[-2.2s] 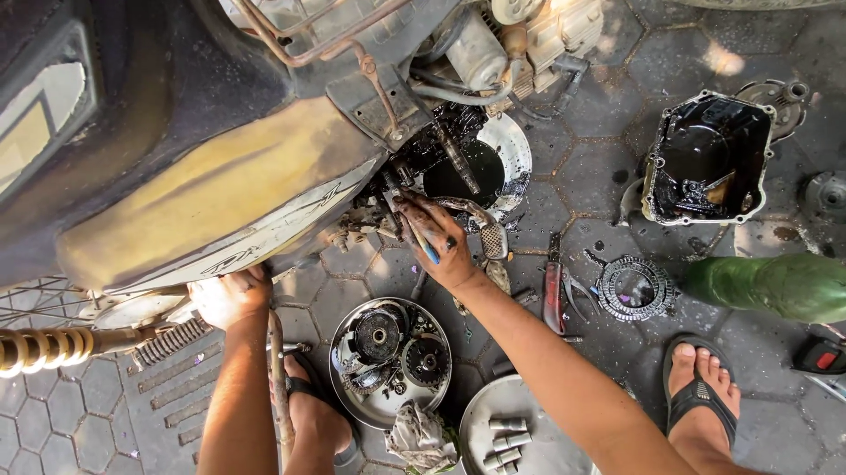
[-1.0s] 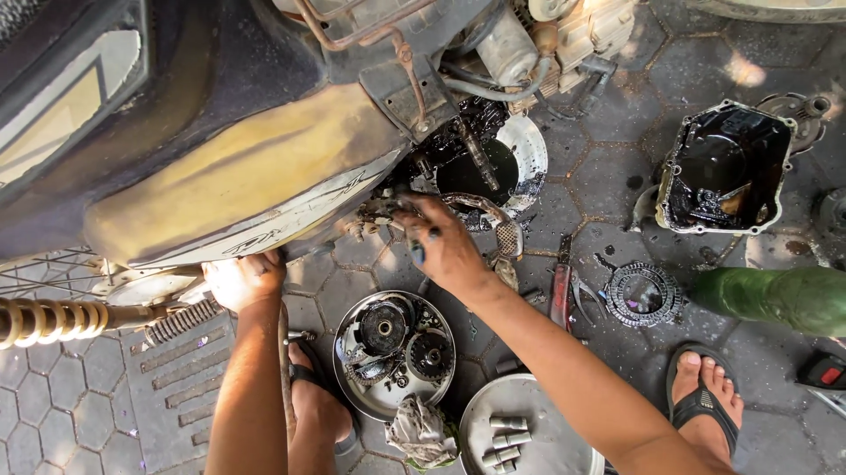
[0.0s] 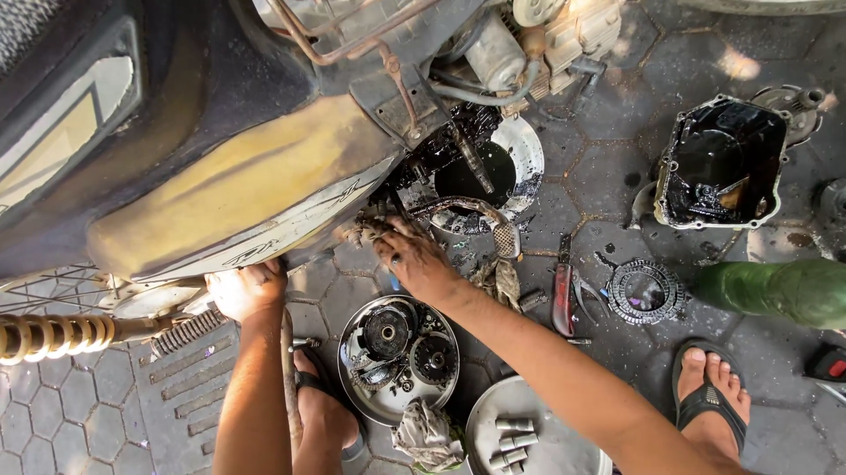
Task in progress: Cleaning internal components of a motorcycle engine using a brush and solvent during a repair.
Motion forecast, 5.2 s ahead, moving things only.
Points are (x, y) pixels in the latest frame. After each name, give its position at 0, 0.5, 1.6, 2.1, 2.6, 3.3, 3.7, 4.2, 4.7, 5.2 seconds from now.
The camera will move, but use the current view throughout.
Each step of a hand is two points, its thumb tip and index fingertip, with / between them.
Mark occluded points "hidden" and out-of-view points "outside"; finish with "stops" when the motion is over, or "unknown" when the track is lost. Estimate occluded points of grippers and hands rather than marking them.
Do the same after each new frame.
small paintbrush with blue-tipped handle: (387, 257) (397, 265) (409, 235) (411, 235) (439, 264) (403, 259) (412, 230) (408, 233) (426, 219) (423, 219)
right hand: (385, 260)/(380, 251) (400, 270)/(388, 260) (412, 268)/(398, 259) (422, 287)/(409, 273) (440, 270)/(433, 246) (397, 259)/(393, 241) (402, 238)/(397, 222) (406, 234)/(401, 216) (409, 223)/(409, 205) (408, 222)/(406, 208)

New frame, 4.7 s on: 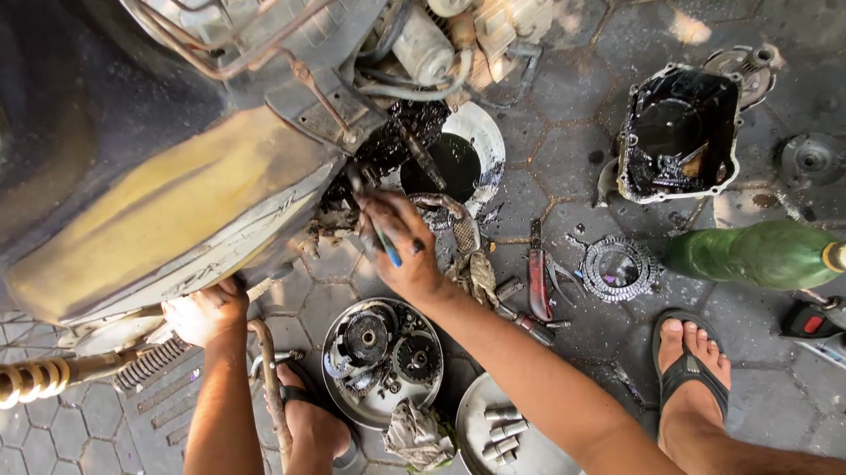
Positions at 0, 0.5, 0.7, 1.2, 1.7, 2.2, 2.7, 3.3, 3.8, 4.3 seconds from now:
small paintbrush with blue-tipped handle: (374, 218) (370, 219) (381, 218) (401, 193) (369, 237) (379, 221) (366, 229) (386, 189) stops
left hand: (219, 276)/(227, 287) (223, 275)/(226, 289) (223, 274)/(224, 290) (223, 274)/(220, 289) (221, 273)/(225, 285) (222, 281)/(226, 288) (231, 279)/(234, 293) (221, 277)/(224, 291) (233, 278)/(235, 292) (225, 311)/(227, 327)
right hand: (357, 224)/(353, 206) (356, 224)/(350, 209) (370, 215)/(361, 200) (390, 190)/(383, 173) (353, 240)/(342, 228) (365, 223)/(358, 206) (351, 225)/(346, 212) (389, 200)/(384, 172) (379, 197)/(383, 172) (385, 206)/(386, 181)

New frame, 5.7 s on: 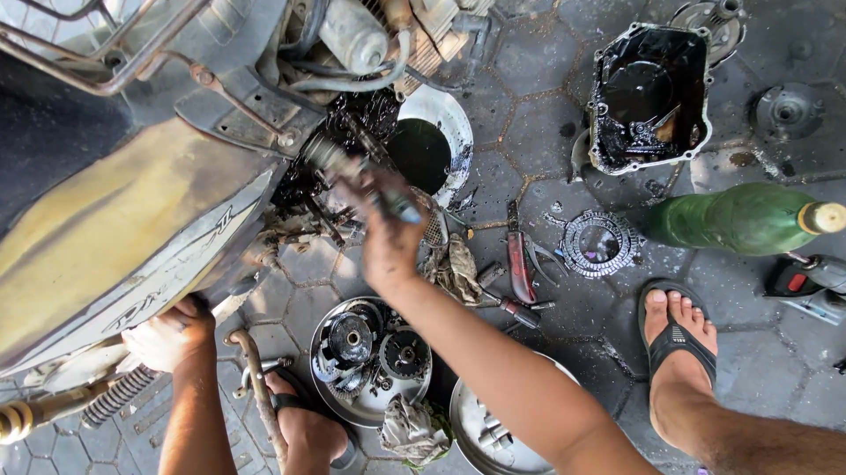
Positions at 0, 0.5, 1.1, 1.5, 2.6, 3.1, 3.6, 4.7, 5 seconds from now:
small paintbrush with blue-tipped handle: (361, 181) (432, 143) (435, 181) (488, 162) (534, 214) (482, 237) stops
green plastic bottle with yellow cap: (738, 219) (738, 219) (738, 219) (738, 219) (738, 219) (738, 219) (738, 219) (592, 201) (592, 218)
left hand: (203, 331)/(209, 349) (202, 323)/(209, 342) (196, 294)/(205, 314) (190, 294)/(199, 312) (197, 300)/(195, 305) (196, 292)/(193, 305) (213, 280)/(210, 290) (190, 279)/(198, 298) (195, 280)/(197, 297)
right hand: (364, 184)/(368, 166) (428, 154)/(439, 133) (437, 169)/(424, 160) (485, 165)/(495, 156) (554, 214)/(546, 212) (500, 240)/(491, 238) (674, 241)/(655, 220) (631, 220)/(622, 191) (593, 241)/(634, 216)

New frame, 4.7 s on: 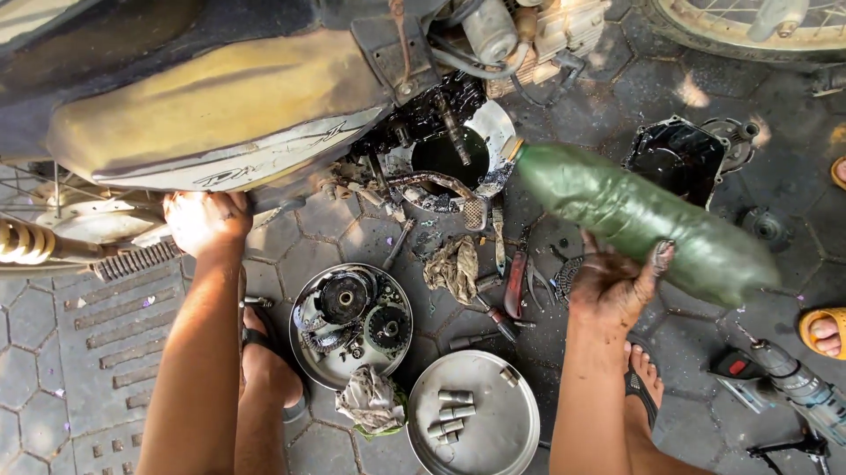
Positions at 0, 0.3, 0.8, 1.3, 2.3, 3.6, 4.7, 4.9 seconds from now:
green plastic bottle with yellow cap: (641, 222) (661, 221) (617, 233) (607, 230) (556, 234) (556, 234) (639, 231) (645, 230)
left hand: (225, 183)/(223, 205) (229, 185)/(222, 204) (233, 192)/(213, 203) (231, 192)/(208, 198) (232, 196)/(206, 202) (235, 193)/(216, 206) (229, 192)/(208, 196) (226, 192)/(200, 190)
right hand: (664, 248)/(657, 228) (644, 245)/(682, 235) (575, 258)/(613, 243) (570, 255)/(613, 242) (517, 266)/(560, 240) (521, 265)/(556, 241) (599, 250)/(631, 242) (602, 245)/(631, 237)

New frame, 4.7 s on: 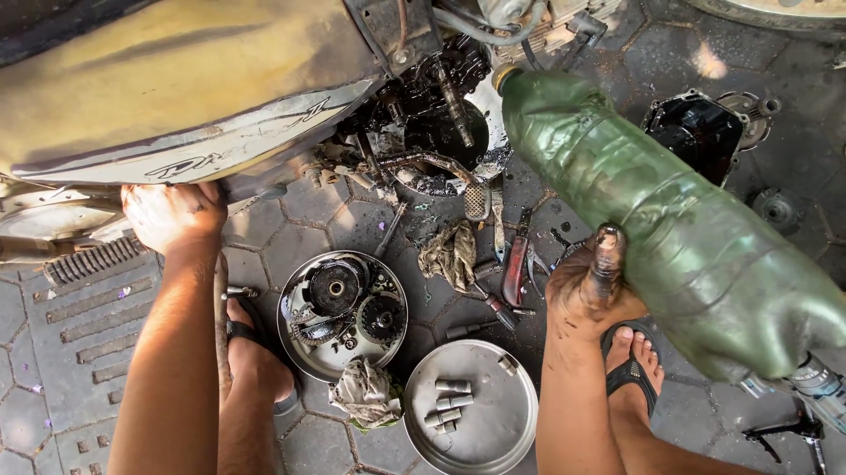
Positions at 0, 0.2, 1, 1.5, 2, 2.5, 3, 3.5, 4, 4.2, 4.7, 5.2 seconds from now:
small paintbrush with blue-tipped handle: (498, 222) (498, 222) (498, 222) (498, 222) (498, 222) (498, 222) (494, 218) (492, 227) (480, 183) (477, 180) (465, 190) (455, 207)
green plastic bottle with yellow cap: (661, 222) (666, 219) (646, 210) (586, 199) (644, 211) (657, 202) (682, 205) (687, 224) (630, 212) (622, 201) (611, 203) (607, 216)
left hand: (200, 176)/(178, 180) (198, 175)/(168, 174) (201, 180)/(175, 182) (200, 178)/(176, 179) (195, 174)/(168, 170) (385, 314)/(387, 299) (508, 249)/(483, 234) (500, 248)/(486, 252) (476, 235)/(468, 225) (474, 232)/(464, 221) (467, 223)/(449, 213) (450, 230)/(438, 232)
right hand: (612, 241)/(649, 233) (614, 234)/(648, 226) (628, 231)/(662, 216) (566, 228)/(611, 205) (679, 244)/(654, 217) (712, 238)/(679, 224) (749, 231)/(714, 210) (721, 240)/(703, 235) (608, 211)/(653, 225) (597, 205)/(641, 213) (576, 206)/(629, 212) (605, 210)/(624, 224)

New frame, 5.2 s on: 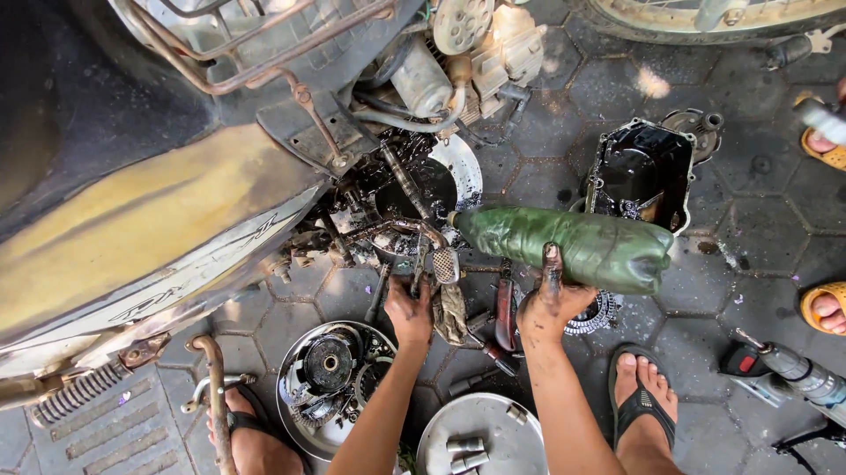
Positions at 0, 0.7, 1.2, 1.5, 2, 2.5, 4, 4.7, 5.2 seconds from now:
small paintbrush with blue-tipped handle: (422, 256) (428, 243) (442, 240) (438, 245) (445, 250) (464, 253) (451, 171) (417, 182) (419, 187)
green plastic bottle with yellow cap: (563, 245) (580, 244) (620, 250) (617, 255) (704, 303) stops
left hand: (424, 277)/(413, 279) (424, 269)/(410, 271) (427, 277)/(415, 274) (419, 284)/(416, 280) (442, 276)/(440, 276) (472, 281)/(469, 276) (272, 308)/(274, 296) (167, 301)/(124, 292) (187, 285)/(183, 280)
right hand: (558, 242)/(583, 249) (570, 245)/(587, 253) (579, 255)/(587, 265) (622, 287)/(589, 276) (678, 302)/(653, 289) (636, 304)/(623, 300) (435, 173)/(446, 157) (399, 176)/(401, 161) (390, 171)/(390, 163)

